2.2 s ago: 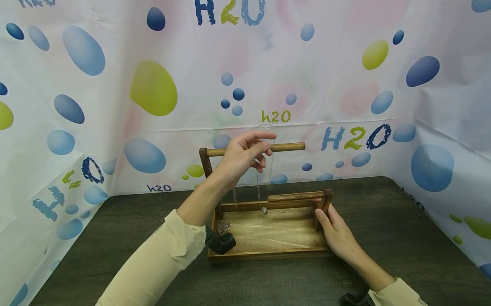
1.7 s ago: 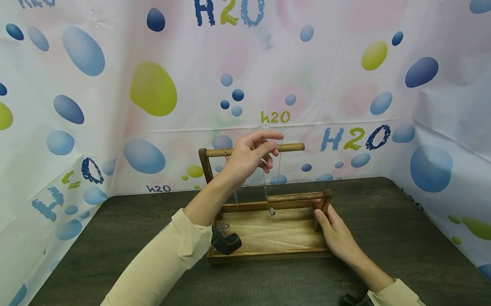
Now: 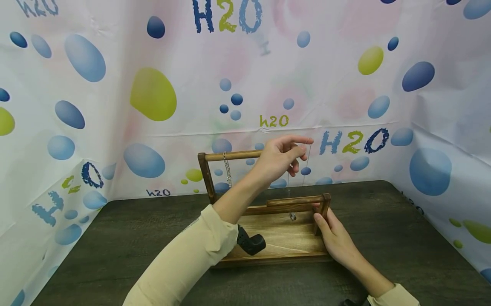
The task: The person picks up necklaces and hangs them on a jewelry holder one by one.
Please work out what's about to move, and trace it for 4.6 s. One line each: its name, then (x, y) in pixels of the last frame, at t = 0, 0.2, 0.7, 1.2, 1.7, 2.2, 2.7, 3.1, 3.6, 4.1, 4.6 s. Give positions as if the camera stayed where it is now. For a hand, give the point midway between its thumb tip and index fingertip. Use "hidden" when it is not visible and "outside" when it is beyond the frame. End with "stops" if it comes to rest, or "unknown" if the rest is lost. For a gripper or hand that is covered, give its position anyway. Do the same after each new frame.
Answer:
thin silver necklace with ring pendant: (297, 184) (299, 184) (300, 183) (291, 181) (282, 189) (291, 185) (293, 183) (296, 182) (287, 183) (281, 185) (260, 186)
left hand: (310, 145) (313, 145) (312, 142) (302, 141) (295, 139) (304, 138) (310, 138) (309, 136) (304, 138) (290, 142) (271, 145)

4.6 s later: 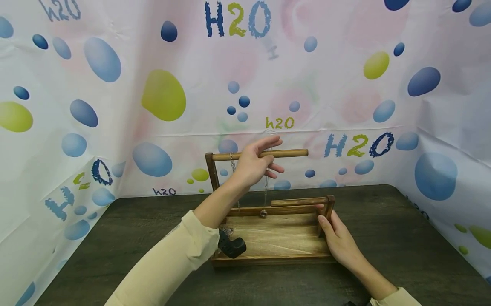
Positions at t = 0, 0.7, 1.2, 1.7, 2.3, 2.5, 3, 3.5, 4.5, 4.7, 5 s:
thin silver necklace with ring pendant: (265, 186) (254, 188) (254, 189) (253, 193) stops
left hand: (277, 145) (261, 146) (260, 150) (260, 164) (258, 177) (257, 177) (249, 177) (249, 184) (241, 212) (241, 219) (240, 224)

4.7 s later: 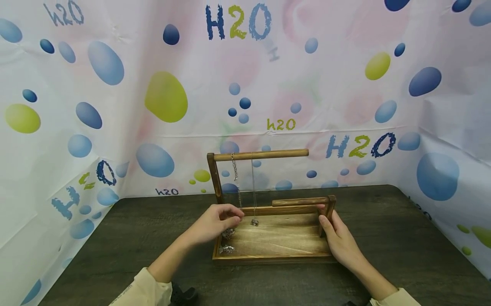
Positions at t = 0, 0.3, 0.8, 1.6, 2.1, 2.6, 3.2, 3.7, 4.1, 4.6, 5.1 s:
silver link chain necklace with charm: (228, 234) (228, 234) hidden hidden hidden hidden hidden hidden (230, 232) (233, 227) (233, 224)
left hand: (242, 219) (241, 224) (241, 230) (235, 231) (233, 231) (234, 230) (234, 229) (239, 227) (239, 221) (241, 215) (240, 211)

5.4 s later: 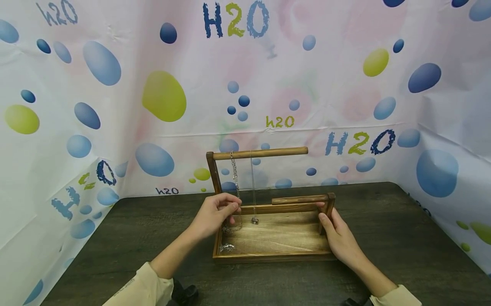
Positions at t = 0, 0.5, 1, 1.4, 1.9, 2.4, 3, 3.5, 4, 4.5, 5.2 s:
silver link chain necklace with charm: (233, 221) (232, 215) (233, 212) (235, 209) (241, 201) (246, 198) (249, 191) (254, 186) (258, 185) (265, 184) (273, 182)
left hand: (239, 205) (237, 195) (239, 186) (240, 179) (245, 171) (252, 163) (256, 155) (261, 149) (266, 148) (271, 147) (283, 146)

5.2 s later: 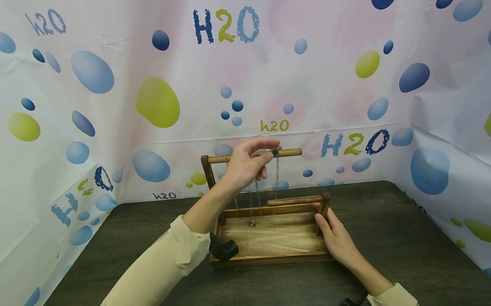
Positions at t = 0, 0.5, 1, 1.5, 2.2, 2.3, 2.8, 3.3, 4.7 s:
silver link chain necklace with charm: (267, 184) (277, 183) (287, 182) (297, 181) (295, 180) (294, 180) (290, 178) (282, 178) (266, 190)
left hand: (276, 148) (288, 146) (299, 146) (310, 145) (309, 142) (308, 142) (300, 142) (289, 144) (273, 157)

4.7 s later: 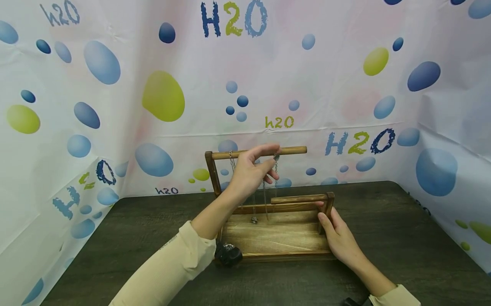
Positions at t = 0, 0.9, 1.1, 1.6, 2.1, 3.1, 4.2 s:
left hand: (278, 153) (279, 167) (278, 169) (276, 174) (276, 177) (263, 200) (239, 253)

